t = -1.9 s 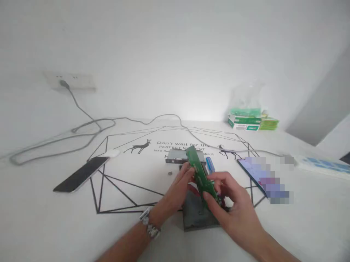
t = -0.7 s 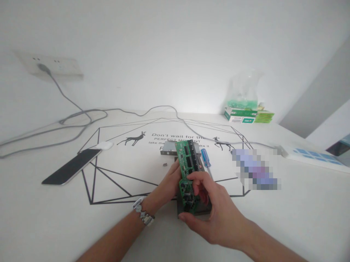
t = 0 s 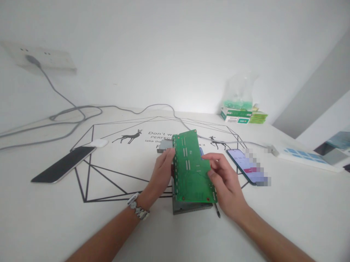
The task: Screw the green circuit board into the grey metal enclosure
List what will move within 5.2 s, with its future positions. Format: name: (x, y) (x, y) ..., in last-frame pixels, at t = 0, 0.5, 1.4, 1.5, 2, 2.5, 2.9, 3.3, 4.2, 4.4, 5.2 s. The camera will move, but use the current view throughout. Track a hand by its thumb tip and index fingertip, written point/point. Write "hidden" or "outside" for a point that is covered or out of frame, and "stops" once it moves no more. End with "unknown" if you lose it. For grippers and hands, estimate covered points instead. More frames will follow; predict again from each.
green circuit board: (192, 169) (183, 170) (182, 169) (184, 170) (183, 166) (181, 168) (193, 165) (192, 171) (188, 157) (189, 161) (199, 167)
left hand: (177, 147)/(178, 157) (170, 145)/(168, 161) (174, 145)/(186, 150) (176, 146)/(177, 141) (155, 141)/(167, 146) (158, 146)/(163, 150) (166, 144)/(175, 150) (173, 146)/(175, 152) (173, 147)/(181, 140) (176, 151)/(184, 145) (186, 163)/(193, 150)
right hand: (207, 169)/(202, 160) (194, 175)/(195, 169) (179, 211)/(184, 154) (182, 204)/(182, 158) (195, 181)/(181, 169) (192, 180)/(186, 176) (200, 161)/(202, 157) (201, 165)/(197, 166) (191, 174)/(192, 153) (195, 166)/(199, 149) (192, 185)/(189, 160)

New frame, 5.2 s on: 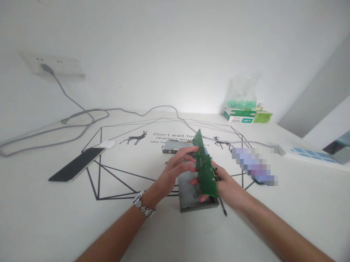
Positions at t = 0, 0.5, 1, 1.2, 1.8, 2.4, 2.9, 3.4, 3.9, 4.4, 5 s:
green circuit board: (205, 166) (209, 169) (196, 164) (197, 158) (193, 160) (180, 163) (182, 162) (182, 163) (189, 164) (180, 169) (186, 172)
right hand: (198, 184)/(195, 160) (200, 187)/(197, 171) (201, 170)/(204, 149) (205, 168)/(207, 150) (196, 185)/(195, 156) (192, 195)/(185, 168) (200, 178)/(196, 166) (196, 179)/(196, 173) (193, 187)/(197, 177) (183, 217)/(181, 172) (186, 207)/(187, 169)

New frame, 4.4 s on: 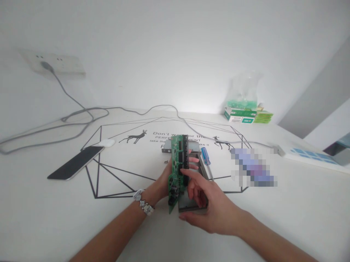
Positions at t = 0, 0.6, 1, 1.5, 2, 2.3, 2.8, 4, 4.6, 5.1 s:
green circuit board: (179, 169) (185, 171) (192, 171) (197, 169) (201, 166) (198, 172) (197, 163) (189, 163) (192, 170) (194, 167)
right hand: (181, 217)/(180, 172) (184, 207)/(185, 169) (197, 172)/(198, 174) (204, 160)/(206, 167) (208, 165)/(204, 163) (206, 167)/(208, 150) (207, 169)/(206, 169) (200, 166)/(204, 165) (195, 178)/(199, 180) (194, 174)/(198, 178)

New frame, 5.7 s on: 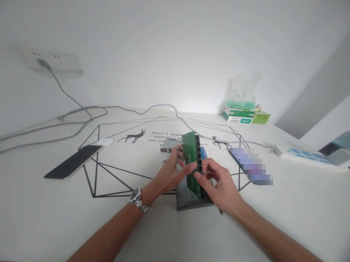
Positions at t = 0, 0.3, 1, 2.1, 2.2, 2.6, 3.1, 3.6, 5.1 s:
green circuit board: (193, 164) (190, 161) (188, 158) (209, 176) (207, 175) (204, 175) (200, 166) (190, 165) (193, 170)
left hand: (194, 162)/(185, 146) (179, 145)/(183, 159) (168, 136)/(175, 155) (191, 167)/(195, 145) (191, 165)/(195, 146) (183, 150)/(185, 143) (186, 150)/(188, 147) (182, 145)/(195, 154) (183, 150)/(184, 146)
right hand: (196, 171)/(200, 172) (201, 164)/(209, 175) (200, 161)/(200, 167) (195, 176)/(198, 163) unknown

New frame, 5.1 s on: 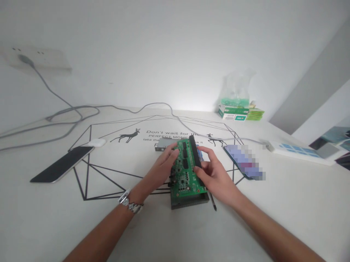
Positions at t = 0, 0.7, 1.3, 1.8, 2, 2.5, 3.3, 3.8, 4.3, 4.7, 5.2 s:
green circuit board: (187, 168) (183, 178) (183, 178) (181, 179) (182, 179) (182, 179) (183, 180) stops
left hand: (177, 149)/(178, 144) (179, 156)/(173, 150) (180, 157)/(173, 150) (181, 161)/(174, 154) (181, 162)/(175, 156) (181, 162)/(175, 156) (182, 164)/(177, 157) (180, 159)/(175, 161) (183, 162)/(179, 166) stops
right hand: (193, 166)/(195, 149) (194, 177)/(188, 163) (194, 175)/(189, 164) (194, 178)/(189, 173) (195, 180)/(189, 174) (194, 181)/(189, 178) (196, 184)/(187, 176) (197, 184)/(189, 177) (198, 178)/(198, 168) (199, 178)/(196, 168) (202, 188)/(195, 167)

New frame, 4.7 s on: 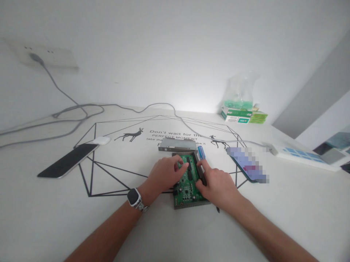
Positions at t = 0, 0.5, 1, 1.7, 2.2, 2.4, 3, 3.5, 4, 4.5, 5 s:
left hand: (187, 163)/(182, 167) (186, 162)/(181, 167) (187, 163)/(182, 167) (187, 164)/(181, 169) (185, 160)/(180, 165) (166, 148)/(164, 152) (163, 159)/(163, 159) (162, 158)/(163, 161) (162, 158)/(162, 160) (170, 157)/(167, 160) (178, 161)/(175, 165)
right hand: (201, 179)/(199, 169) (205, 189)/(198, 168) (206, 193)/(196, 168) (200, 178)/(197, 161) (196, 162)/(196, 151) (197, 161)/(195, 152) (198, 171)/(195, 157) (192, 174)/(190, 160) (193, 173)/(190, 160) (191, 166)/(192, 158) (207, 177)/(213, 183)

